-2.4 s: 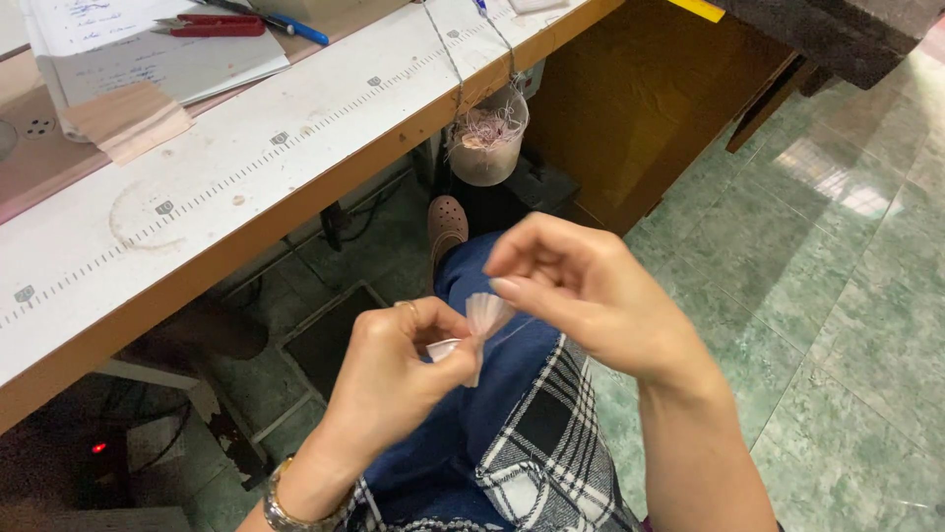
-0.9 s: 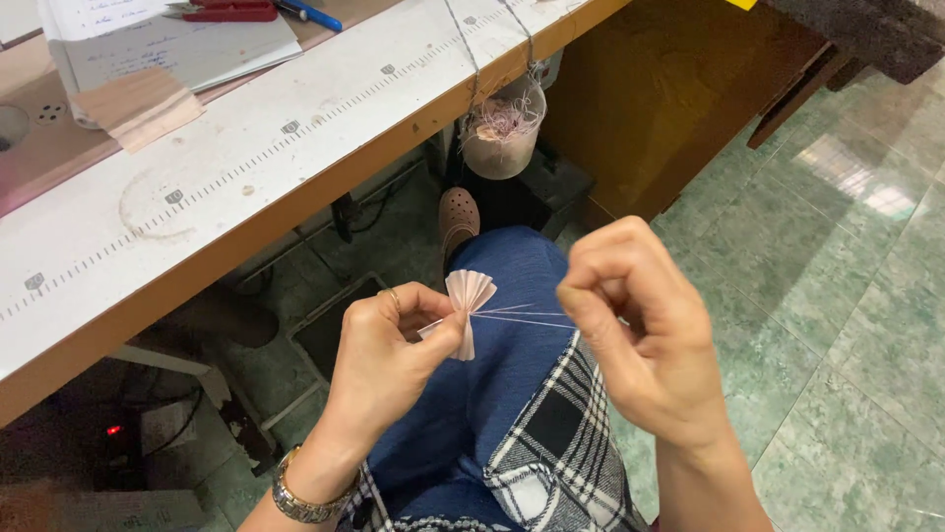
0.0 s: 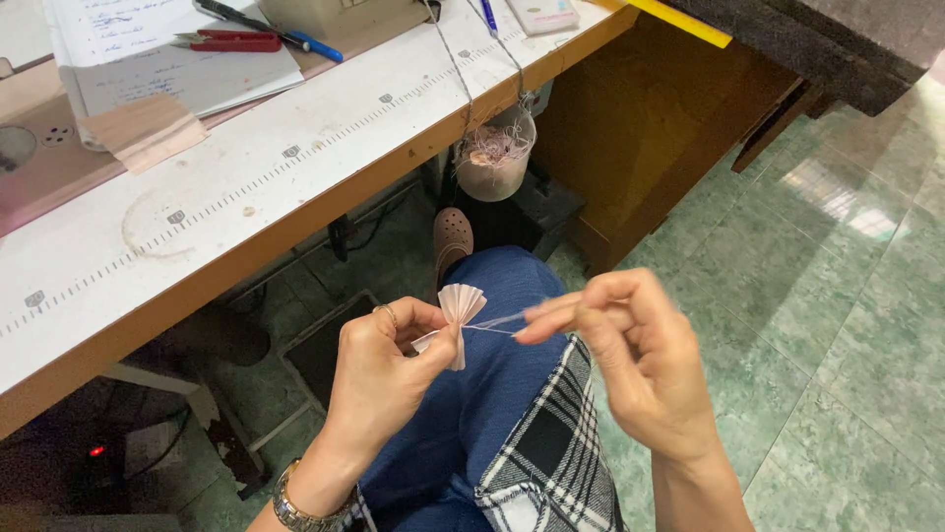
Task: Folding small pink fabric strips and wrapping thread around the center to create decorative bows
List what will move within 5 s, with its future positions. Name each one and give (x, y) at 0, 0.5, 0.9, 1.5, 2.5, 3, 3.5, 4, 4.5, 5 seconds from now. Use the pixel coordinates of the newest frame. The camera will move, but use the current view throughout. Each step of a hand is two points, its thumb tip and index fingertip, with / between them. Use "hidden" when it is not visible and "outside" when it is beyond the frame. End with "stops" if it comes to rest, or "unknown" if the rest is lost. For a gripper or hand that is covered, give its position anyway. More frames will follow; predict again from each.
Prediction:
pink pleated fabric bow: (458, 324) (430, 307) (436, 312) (472, 339) (480, 344) (481, 345) (482, 348) (483, 351) (426, 313) (430, 306)
sewing needle with white thread: (517, 318) (815, 358) (835, 356) (556, 361) (496, 358) (495, 357) (496, 358) (496, 361) (705, 347) (730, 330)
left hand: (455, 331)/(456, 338) (425, 322)/(428, 325) (432, 315)/(431, 323) (468, 344)/(460, 349) (475, 352)/(471, 350) (475, 355)/(470, 350) (474, 354)/(474, 355) (477, 357)/(475, 362) (422, 324)/(423, 331) (424, 313)/(428, 318)
right hand: (591, 308)/(592, 314) outside/(920, 386) (918, 337)/(938, 382) (574, 345)/(567, 342) (510, 366)/(508, 377) (509, 365)/(507, 376) (509, 367)/(508, 377) (509, 370)/(508, 379) (719, 295)/(728, 299) (746, 274)/(757, 280)

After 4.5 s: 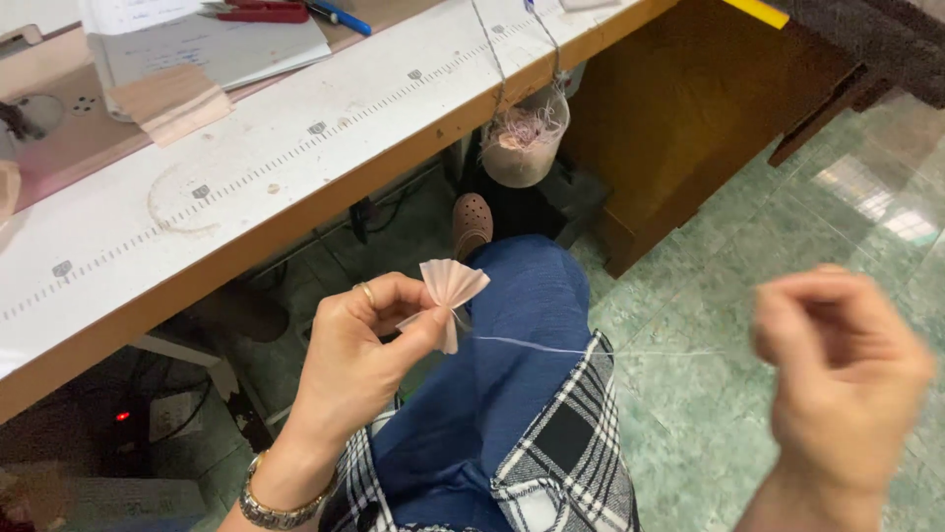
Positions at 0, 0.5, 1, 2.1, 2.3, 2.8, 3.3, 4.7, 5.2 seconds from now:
pink pleated fabric bow: (450, 301) (454, 294) (489, 321) (493, 327) (500, 328) (518, 341) (532, 349) (505, 339) (507, 342)
sewing needle with white thread: (746, 352) (774, 335) (536, 331) (541, 331) (563, 328) (571, 321) (566, 332) (544, 349) (537, 349)
left hand: (446, 312)/(447, 320) (448, 301)/(451, 307) (481, 329)/(481, 330) (486, 331)/(483, 339) (492, 332)/(491, 336) (508, 346)/(505, 347) (520, 361)/(515, 354) (502, 347)/(462, 337) (502, 348)/(464, 338)
right hand: (765, 297)/(775, 302) (796, 276)/(808, 283) (549, 342)/(547, 353) (552, 350)/(552, 355) (570, 344)/(569, 330) (561, 356)/(546, 346) (548, 355)/(545, 366) (560, 354)/(549, 356) (552, 357)/(545, 361)

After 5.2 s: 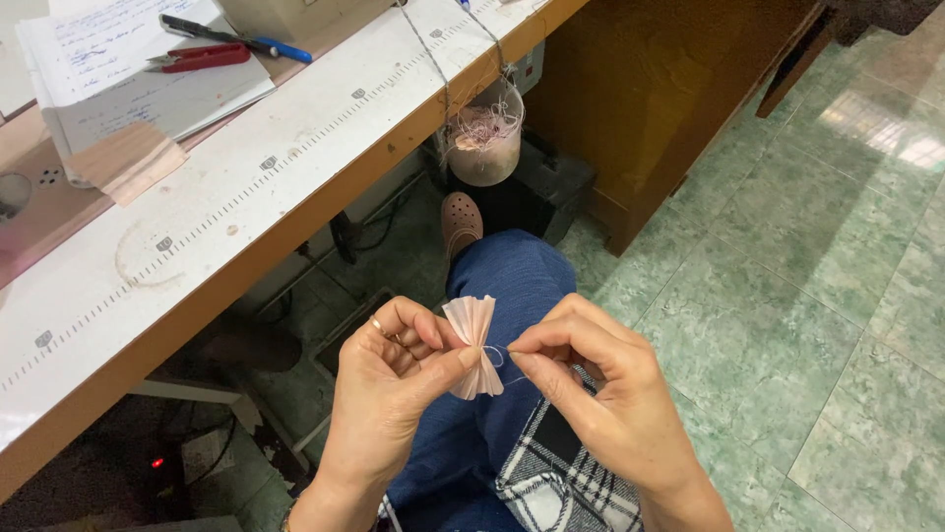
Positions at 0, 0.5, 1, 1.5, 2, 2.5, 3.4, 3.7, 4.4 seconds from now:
left hand: (475, 352)/(434, 347) (478, 353)/(450, 327) (481, 356)/(477, 324) (482, 356)/(480, 347) (486, 360)/(482, 345) (482, 354)/(481, 345) (480, 352)/(477, 337) stops

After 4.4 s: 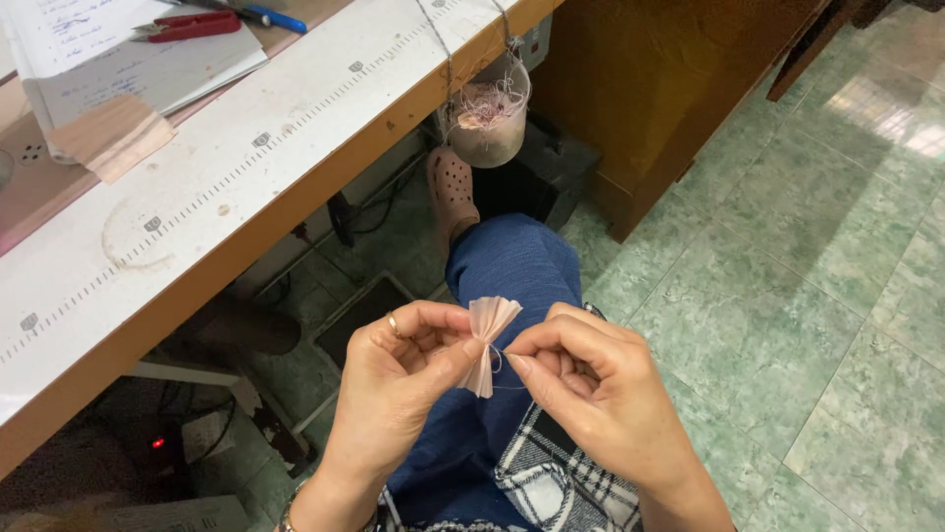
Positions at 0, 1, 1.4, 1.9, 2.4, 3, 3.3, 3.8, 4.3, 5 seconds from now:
pink pleated fabric bow: (486, 341) (492, 349) (494, 352) (491, 348) (494, 347) (492, 342) (495, 346) (485, 338) (427, 306) (474, 310)
sewing needle with white thread: (501, 352) (502, 353) (502, 356) (505, 354) (503, 352) (500, 353) (501, 352) (492, 354) (533, 337) (547, 369)
left hand: (479, 346)/(476, 327) (484, 350)/(484, 335) (487, 353)/(485, 337) (483, 350)/(482, 327) (483, 344)/(487, 321) (488, 353)/(484, 348) (489, 355)/(486, 356) (472, 348)/(473, 353) (419, 320)/(426, 324) (470, 321)/(474, 319)
right hand: (510, 357)/(510, 365) (510, 356)/(508, 362) (509, 356)/(508, 365) (515, 357)/(524, 373) (509, 355)/(509, 359) (508, 355)/(512, 362) (509, 353)/(512, 364) (508, 348)/(502, 348) (652, 315)/(653, 308) (929, 294)/(929, 290)

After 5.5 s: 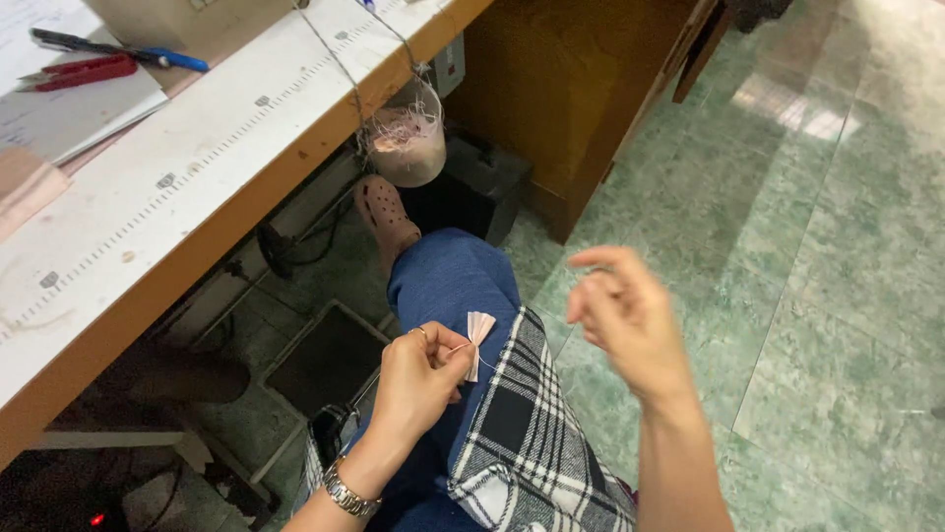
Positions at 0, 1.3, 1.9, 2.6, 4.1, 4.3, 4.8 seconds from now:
pink pleated fabric bow: (475, 344) (483, 338) (482, 315) (494, 315) (496, 313) stops
sewing needle with white thread: (490, 365) (495, 342) (503, 325) (518, 331) hidden hidden (503, 297)
left hand: (468, 350)/(468, 358) (485, 338)/(474, 322) (483, 314)/(466, 302) (445, 315)/(445, 311) (492, 311)/(476, 304) (491, 313)/(474, 301) (490, 323)/(480, 333)
right hand: (582, 285)/(569, 272) (489, 332)/(499, 330) (494, 298)/(506, 307) (594, 285)/(565, 279) (486, 328)/(491, 333) (487, 325)/(493, 334) (494, 320)/(494, 332)

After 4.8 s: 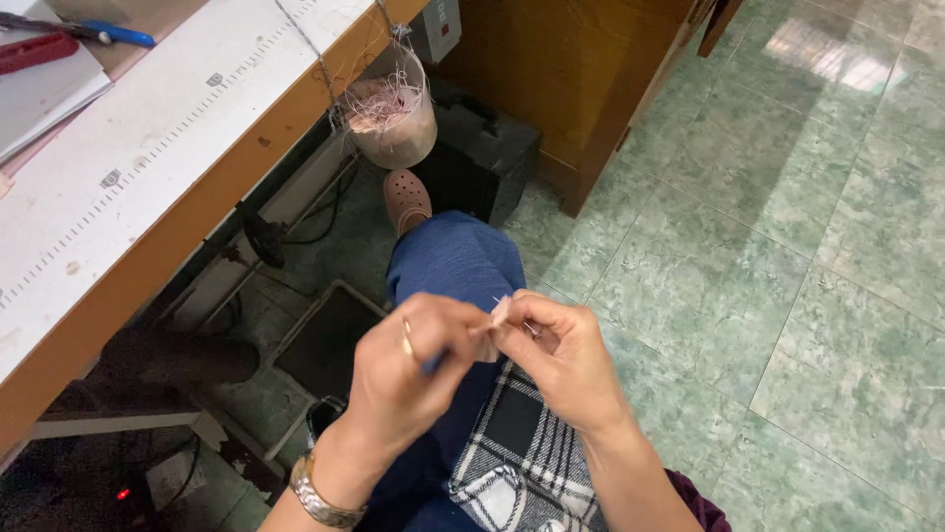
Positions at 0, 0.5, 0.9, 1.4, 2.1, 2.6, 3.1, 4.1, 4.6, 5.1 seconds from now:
pink pleated fabric bow: (493, 325) (491, 366) (488, 374) (483, 381) (459, 347) (466, 360) (469, 366) (475, 333) (476, 328) (468, 320)
sewing needle with white thread: (496, 300) hidden hidden hidden (492, 313) (490, 319) (491, 321) (494, 327) stops
left hand: (478, 336)/(467, 347) (482, 383)/(468, 360) (462, 402)/(486, 374) (445, 422)/(482, 388) (448, 347)/(447, 339) (464, 357)/(470, 353) (467, 352)/(470, 348) (480, 345)/(471, 339) (473, 334)/(470, 339) (460, 326)/(453, 326)
right hand: (486, 327)/(486, 340) (492, 351)/(483, 341) (493, 352)/(486, 343) (492, 358)/(479, 351) (468, 358)/(473, 360) (481, 360)/(482, 361) (480, 355)/(485, 364) (484, 340)/(487, 339) (501, 322)/(496, 314) (509, 334)/(502, 323)

